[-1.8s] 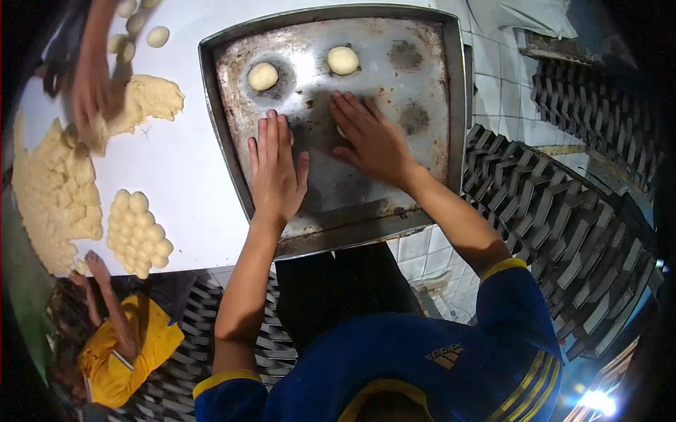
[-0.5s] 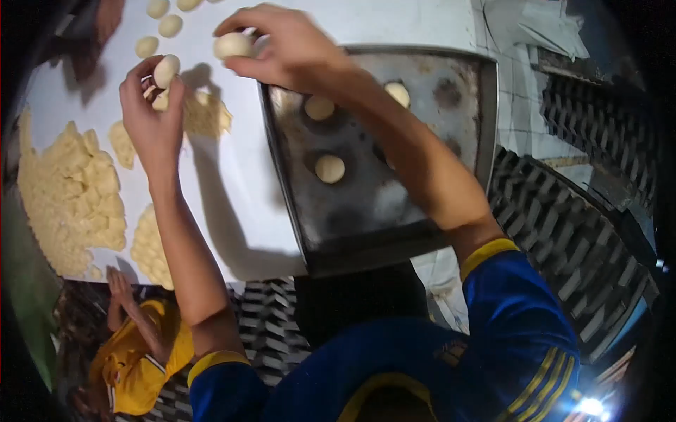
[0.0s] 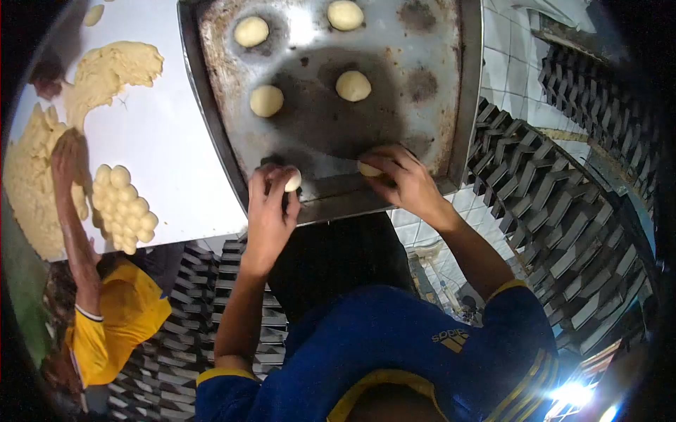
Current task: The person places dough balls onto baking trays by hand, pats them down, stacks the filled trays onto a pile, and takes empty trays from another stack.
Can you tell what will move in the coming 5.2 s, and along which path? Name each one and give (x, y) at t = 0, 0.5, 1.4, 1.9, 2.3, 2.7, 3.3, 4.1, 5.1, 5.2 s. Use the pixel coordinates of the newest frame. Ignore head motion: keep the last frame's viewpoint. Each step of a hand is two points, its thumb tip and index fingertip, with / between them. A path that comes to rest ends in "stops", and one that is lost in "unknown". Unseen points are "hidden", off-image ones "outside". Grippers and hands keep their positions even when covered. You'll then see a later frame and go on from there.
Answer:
dough ball: hidden hidden hidden hidden hidden outside (434, 18) hidden (424, 18) (424, 18)
dough ball: hidden hidden hidden hidden hidden hidden hidden hidden (458, 68) (445, 84)
left hand: (291, 193)/(292, 171) (314, 194)/(307, 156) (312, 206)/(304, 165) (185, 182)/(163, 161) (196, 137)/(187, 128) (210, 141)/(196, 123) (210, 133)/(203, 123) (216, 134)/(201, 122) stops
right hand: (373, 182)/(367, 158) (355, 195)/(336, 159) (360, 183)/(336, 154) (309, 141)/(286, 107) unknown

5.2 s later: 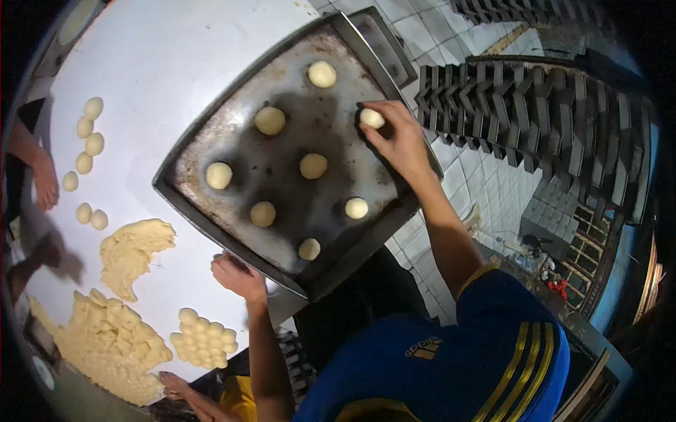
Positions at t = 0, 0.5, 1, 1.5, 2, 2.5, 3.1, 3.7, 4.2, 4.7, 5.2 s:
metal baking tray: (298, 160) (298, 160) (298, 160) (298, 160) (298, 160) (298, 160) (298, 160) (308, 166) (458, 244) (657, 255) (647, 204)
dough ball: (308, 249) (308, 249) (308, 249) (308, 249) (308, 249) (308, 249) (308, 249) (305, 251) (384, 344) hidden hidden
dough ball: (356, 208) (356, 208) (356, 208) (356, 208) (356, 208) (356, 208) (356, 208) (352, 210) (451, 299) (653, 249) (644, 199)
dough ball: (322, 74) (322, 74) (322, 74) (322, 74) (322, 74) (322, 74) (322, 74) (327, 79) (543, 154) hidden (656, 178)
dough ball: (371, 118) (362, 124) (362, 124) (362, 124) (362, 124) (362, 124) (362, 124) (365, 128) (529, 215) hidden (652, 207)
dough ball: hidden hidden (92, 110) (85, 119) (234, 179) (394, 167) (394, 173) (395, 179) (512, 274) (644, 283) (647, 225)
left hand: (245, 252)/(229, 252) (254, 255)/(229, 254) (240, 257)/(226, 253) (239, 258)/(228, 252) (245, 254)/(226, 249) (255, 250)/(230, 257) (254, 252)/(232, 254) (278, 288)/(261, 269) (328, 369)/(288, 329) unknown
right hand: (364, 128)/(369, 105) (347, 138)/(357, 97) (374, 107)/(365, 83) (88, 123)/(75, 106) (235, 193)/(226, 163) (389, 183)/(402, 155) (384, 161)/(397, 138) (427, 171)/(426, 157) (531, 295)/(543, 261) (631, 297)/(635, 284) (634, 255)/(633, 243)

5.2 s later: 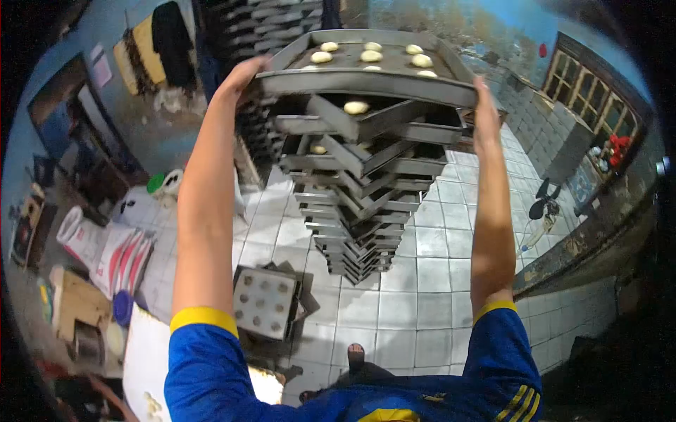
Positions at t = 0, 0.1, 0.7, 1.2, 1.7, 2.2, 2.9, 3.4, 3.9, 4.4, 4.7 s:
dough ball: hidden hidden hidden hidden hidden hidden (158, 420) (158, 420) (158, 420) (158, 421) (168, 407)
left hand: (264, 63)/(267, 60) (235, 57)/(239, 57) unknown
right hand: (485, 80)/(476, 78) (494, 96)/(497, 84) outside unknown

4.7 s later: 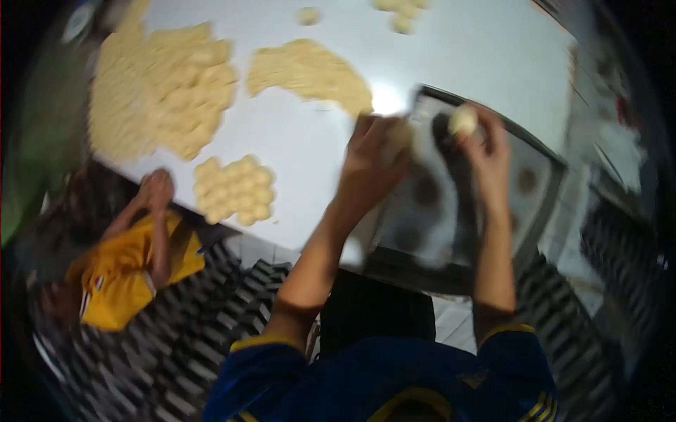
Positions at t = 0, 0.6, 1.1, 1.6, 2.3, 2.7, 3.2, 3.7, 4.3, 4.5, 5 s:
dough ball: (399, 139) (458, 143) (454, 141) stops
dough ball: (463, 122) (495, 163) stops
dough ball: hidden hidden hidden (425, 32) (377, 18) (410, 59) (432, 201) (429, 199) stops
dough ball: hidden hidden hidden (444, 40) (406, 25) (472, 82) (476, 214) stops
left hand: (402, 149)/(403, 121) (457, 156)/(472, 135) (462, 163)/(470, 129) (475, 159)/(490, 126) (381, 27)/(379, 5) (416, 75)/(410, 48) (426, 210)/(439, 191) (438, 215)/(446, 187) (426, 221)/(432, 173) (398, 178)/(391, 128) (391, 9)/outside
right hand: (461, 131)/(471, 107) (494, 174)/(505, 158) (484, 171)/(501, 146) (521, 154)/(519, 138) (406, 32)/(405, 16) (472, 95)/(473, 78) (472, 231)/(483, 211) (459, 228)/(479, 200) (521, 222)/(513, 189) (521, 194)/(511, 167) (405, 18)/outside

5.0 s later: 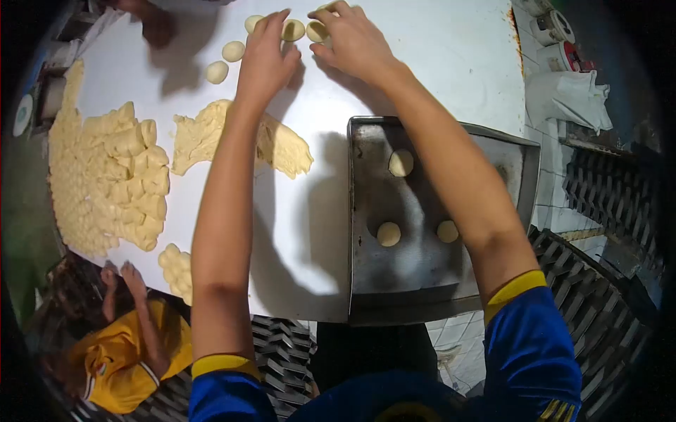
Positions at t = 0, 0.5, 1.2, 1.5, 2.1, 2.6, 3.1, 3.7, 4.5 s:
dough ball: (293, 31) (293, 39) (383, 286) stops
dough ball: (317, 32) (385, 154) (434, 284) stops
dough ball: hidden hidden hidden hidden hidden hidden hidden (285, 72) (285, 36)
left hand: (292, 39)/(281, 10) (307, 48)/(298, 23) (384, 301)/(395, 282) (387, 301)/(395, 279) (390, 308)/(402, 280) (354, 302)/(341, 281) (332, 320)/(305, 303) (298, 297)/(275, 276) (247, 84)/(245, 67)
right hand: (311, 44)/(321, 16) (348, 52)/(351, 37) (435, 297)/(439, 278) (438, 294)/(439, 273) (434, 301)/(419, 282) (399, 312)/(388, 291) (414, 286)/(395, 259) (379, 295)/(369, 283) (277, 60)/(274, 46)

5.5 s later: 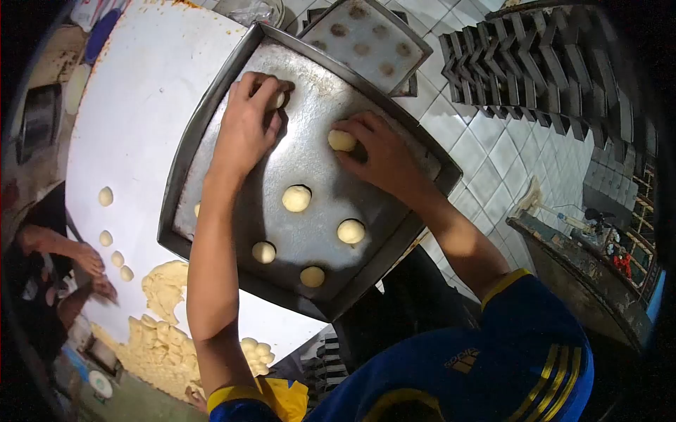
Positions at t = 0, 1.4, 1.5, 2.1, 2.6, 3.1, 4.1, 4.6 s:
metal baking tray: (301, 179) (301, 179) (301, 179) (301, 179) (301, 179) (301, 179) (298, 188) (430, 231)
dough ball: (199, 210) (199, 210) (199, 210) (199, 210) (199, 210) (199, 210) (208, 211) (328, 246)
dough ball: (235, 162) (235, 162) (235, 162) (235, 162) (235, 162) (235, 162) (231, 157) (393, 175)
dough ball: (264, 252) (264, 252) (264, 252) (264, 252) (264, 252) (264, 252) (265, 253) (385, 325)
dough ball: (297, 198) (297, 198) (297, 198) (297, 198) (297, 198) (297, 198) (299, 199) (462, 267)
dough ball: (312, 276) (312, 276) (312, 276) (312, 276) hidden hidden (313, 276) (411, 354)
dough ball: (351, 231) (351, 231) (351, 231) (351, 231) (351, 231) (351, 231) (356, 234) (483, 317)
dough ball: (277, 99) (276, 97) (276, 97) (276, 97) (276, 97) (276, 97) (266, 92) (448, 95)
dough ball: (341, 139) (344, 138) (344, 138) (344, 138) (344, 138) (344, 138) (327, 130) (489, 169)
dough ball: (106, 196) (106, 196) (106, 196) (101, 192) (410, 175) (406, 176) (399, 177) (543, 260)
left hand: (273, 117)/(281, 86) (164, 194)/(138, 169) (132, 234)/(112, 222) (107, 189)/(94, 186) (406, 190)/(418, 167) (415, 195)/(417, 157) (322, 306)/(288, 308) (388, 381)/(353, 367)
right hand: (342, 156)/(339, 127) (359, 131)/(329, 113) (293, 161)/(270, 145) (318, 177)/(295, 161) (515, 172)/(486, 159) (535, 181)/(505, 169) (448, 172)/(438, 145) (583, 273)/(590, 238)

